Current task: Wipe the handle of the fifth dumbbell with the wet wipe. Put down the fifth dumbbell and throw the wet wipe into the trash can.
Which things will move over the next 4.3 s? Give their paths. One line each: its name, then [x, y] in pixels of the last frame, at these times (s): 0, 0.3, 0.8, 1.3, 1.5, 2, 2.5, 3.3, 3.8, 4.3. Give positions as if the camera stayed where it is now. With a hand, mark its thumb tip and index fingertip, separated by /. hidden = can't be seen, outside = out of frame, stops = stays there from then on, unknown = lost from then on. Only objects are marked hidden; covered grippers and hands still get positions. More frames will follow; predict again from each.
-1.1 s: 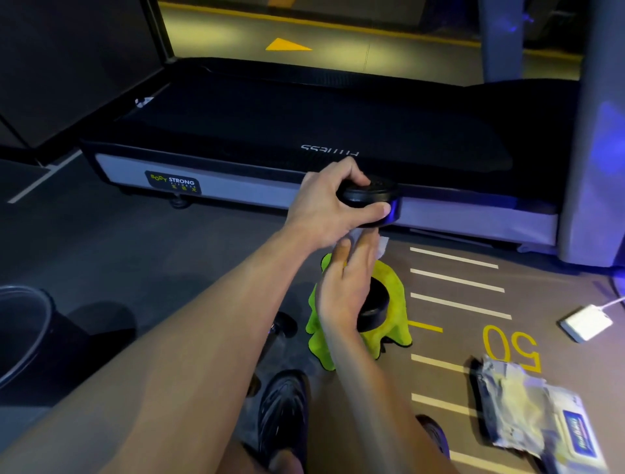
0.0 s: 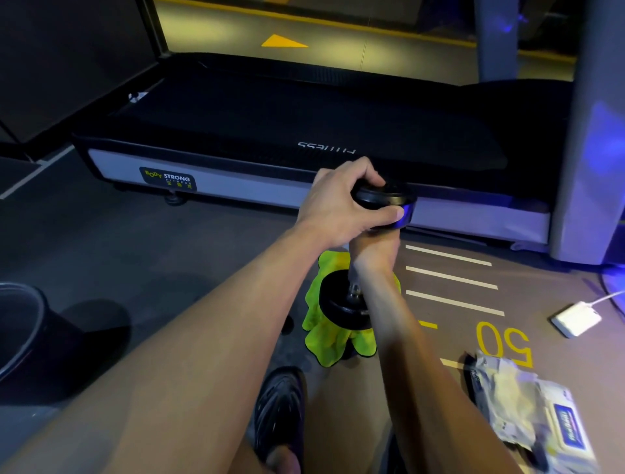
black dumbbell with chrome handle: [364, 252] [359, 248] [349, 246] [356, 249] [358, 249] [366, 253] [366, 251] [357, 258] [339, 245] [231, 277]
white wet wipe: [355, 249] [349, 250] [346, 274] [365, 281] [343, 269] [372, 290] [355, 285] [364, 313] [364, 302] [353, 285]
left hand: [399, 212]/[381, 189] [392, 206]/[369, 187] [378, 199]/[354, 183] [388, 205]/[365, 188] [391, 208]/[370, 189] [407, 208]/[381, 190] [404, 213]/[379, 192] [359, 263]/[329, 197] [339, 232]/[349, 234] [236, 257]/[244, 264]
right hand: [362, 216]/[372, 203] [330, 244]/[335, 258] [336, 260]/[344, 274] [340, 280]/[355, 283] [337, 279]/[337, 274] [361, 306]/[350, 299] [370, 296]/[344, 300] [345, 276]/[354, 286] [343, 265]/[354, 283] [349, 252]/[337, 255]

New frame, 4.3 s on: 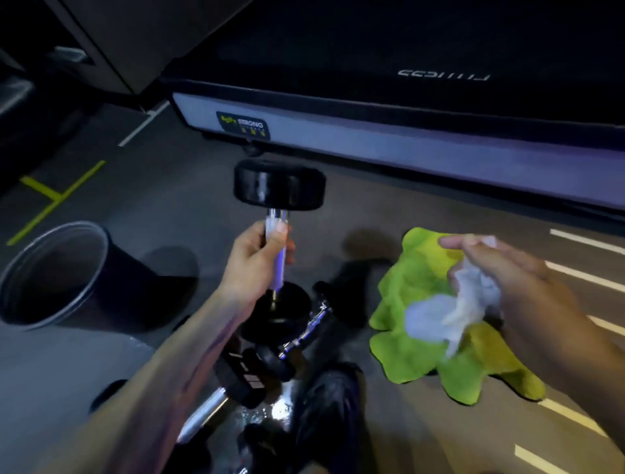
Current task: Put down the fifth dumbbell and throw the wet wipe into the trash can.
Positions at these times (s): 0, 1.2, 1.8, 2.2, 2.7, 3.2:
black dumbbell with chrome handle: [277, 249] [262, 290] stops
white wet wipe: [457, 303] [338, 301] [324, 340] [303, 354] [314, 329] [268, 306]
left hand: [281, 225]/[291, 236] [277, 264]/[279, 259] [321, 329]/[317, 330] [300, 329]/[304, 325] [306, 334]/[309, 316] [265, 316]/[266, 298]
right hand: [458, 243]/[434, 243] [340, 310]/[332, 280] [326, 351]/[339, 327] [336, 362]/[317, 363] [323, 332]/[319, 320] [297, 309]/[276, 293]

